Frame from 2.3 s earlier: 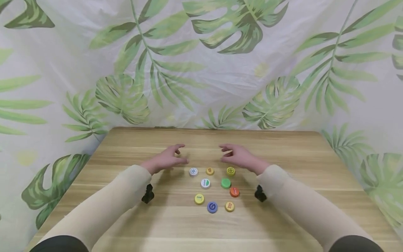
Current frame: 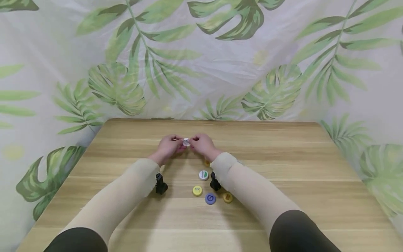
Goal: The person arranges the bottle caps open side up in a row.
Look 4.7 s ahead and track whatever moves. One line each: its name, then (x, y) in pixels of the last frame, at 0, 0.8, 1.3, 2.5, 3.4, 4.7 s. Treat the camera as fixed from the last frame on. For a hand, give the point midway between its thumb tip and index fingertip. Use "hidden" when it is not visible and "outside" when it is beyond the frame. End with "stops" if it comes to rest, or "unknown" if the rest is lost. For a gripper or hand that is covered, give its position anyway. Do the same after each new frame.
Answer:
small gold bottle cap: (207, 163) (207, 163) (207, 163) (207, 163) (206, 154) (205, 144)
left hand: (177, 141) (178, 144) (179, 145) (198, 162) (196, 151) (197, 142)
right hand: (182, 141) (184, 145) (185, 146) (206, 163) (203, 156) (200, 143)

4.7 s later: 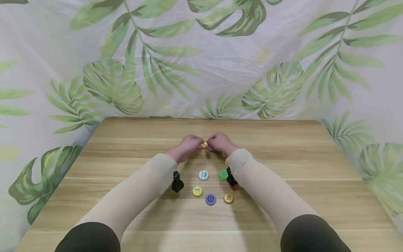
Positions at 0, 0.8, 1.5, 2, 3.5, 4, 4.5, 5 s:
small gold bottle cap: (205, 144) (200, 146) stops
bright yellow bottle cap: (227, 162) (227, 162) (227, 162) (227, 162) (230, 160) (218, 145) (207, 143) (207, 146)
left hand: (196, 141) (179, 137) (177, 145) (193, 154) (220, 159) (208, 146) (198, 141) (197, 140)
right hand: (200, 143) (196, 145) (193, 144) (213, 147) (224, 161) (212, 144) (202, 141) (203, 145)

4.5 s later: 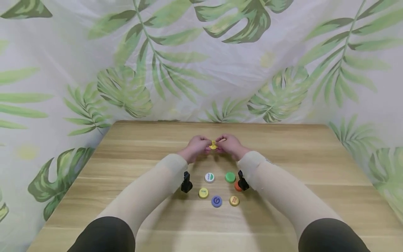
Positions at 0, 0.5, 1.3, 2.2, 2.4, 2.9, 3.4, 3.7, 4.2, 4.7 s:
white bottle cap with green logo: (210, 177) (210, 177) (210, 177) (210, 177) (210, 177) (208, 172) (209, 157) (212, 149) (217, 144) (222, 145)
left hand: (204, 143) (204, 143) (189, 138) (194, 171) (196, 173) (198, 169) (200, 155) (201, 146) (207, 141) (213, 142)
right hand: (208, 144) (209, 147) (208, 148) (207, 170) (205, 177) (204, 173) (205, 159) (207, 150) (213, 142) (217, 144)

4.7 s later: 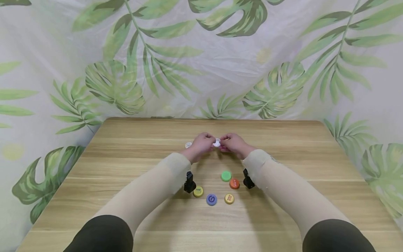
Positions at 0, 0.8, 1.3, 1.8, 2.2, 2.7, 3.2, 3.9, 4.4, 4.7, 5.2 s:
green bottle cap: (226, 176) (226, 176) (226, 176) (226, 176) (226, 176) (227, 174) (229, 171) (224, 156) (219, 146) (219, 144) (223, 144)
left hand: (207, 140) (201, 136) (191, 142) (202, 162) (210, 174) (216, 173) (217, 168) (214, 154) (209, 143) (210, 141) (211, 140)
right hand: (212, 141) (212, 144) (210, 144) (213, 147) (220, 162) (224, 173) (223, 172) (220, 158) (213, 147) (215, 144) (219, 141)

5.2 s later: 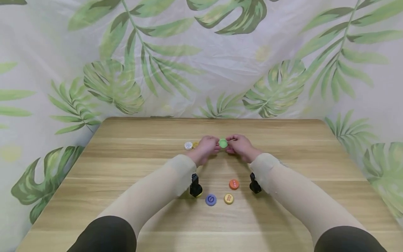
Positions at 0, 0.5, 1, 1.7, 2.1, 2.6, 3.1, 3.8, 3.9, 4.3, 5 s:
pale yellow bottle cap: (198, 191) (198, 191) (198, 191) (198, 191) (198, 191) (198, 191) (198, 190) (195, 173) (196, 169) (202, 161) (217, 146)
left hand: (211, 140) (215, 144) (194, 144) (187, 160) (183, 176) (183, 190) (188, 189) (184, 170) (185, 167) (192, 157) (204, 140)
right hand: (218, 141) (221, 144) (218, 144) (216, 151) (200, 172) (197, 185) (195, 191) (191, 174) (192, 170) (196, 159) (212, 143)

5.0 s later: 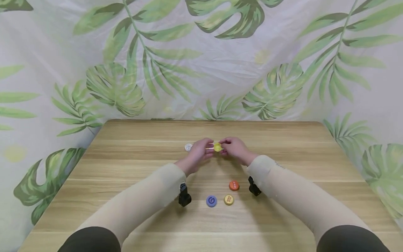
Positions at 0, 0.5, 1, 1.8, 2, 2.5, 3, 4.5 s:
pale yellow bottle cap: (217, 147) (228, 145) (234, 147) (229, 148) stops
red bottle cap: (234, 185) (234, 185) (234, 185) (234, 185) (234, 185) (234, 185) (234, 184) (239, 154)
left hand: (205, 141) (216, 138) (222, 140) (204, 152) (206, 155) (214, 168) (222, 177) (227, 152)
right hand: (212, 145) (221, 141) (226, 143) (224, 144) (224, 145) (228, 160) (228, 179) (232, 151)

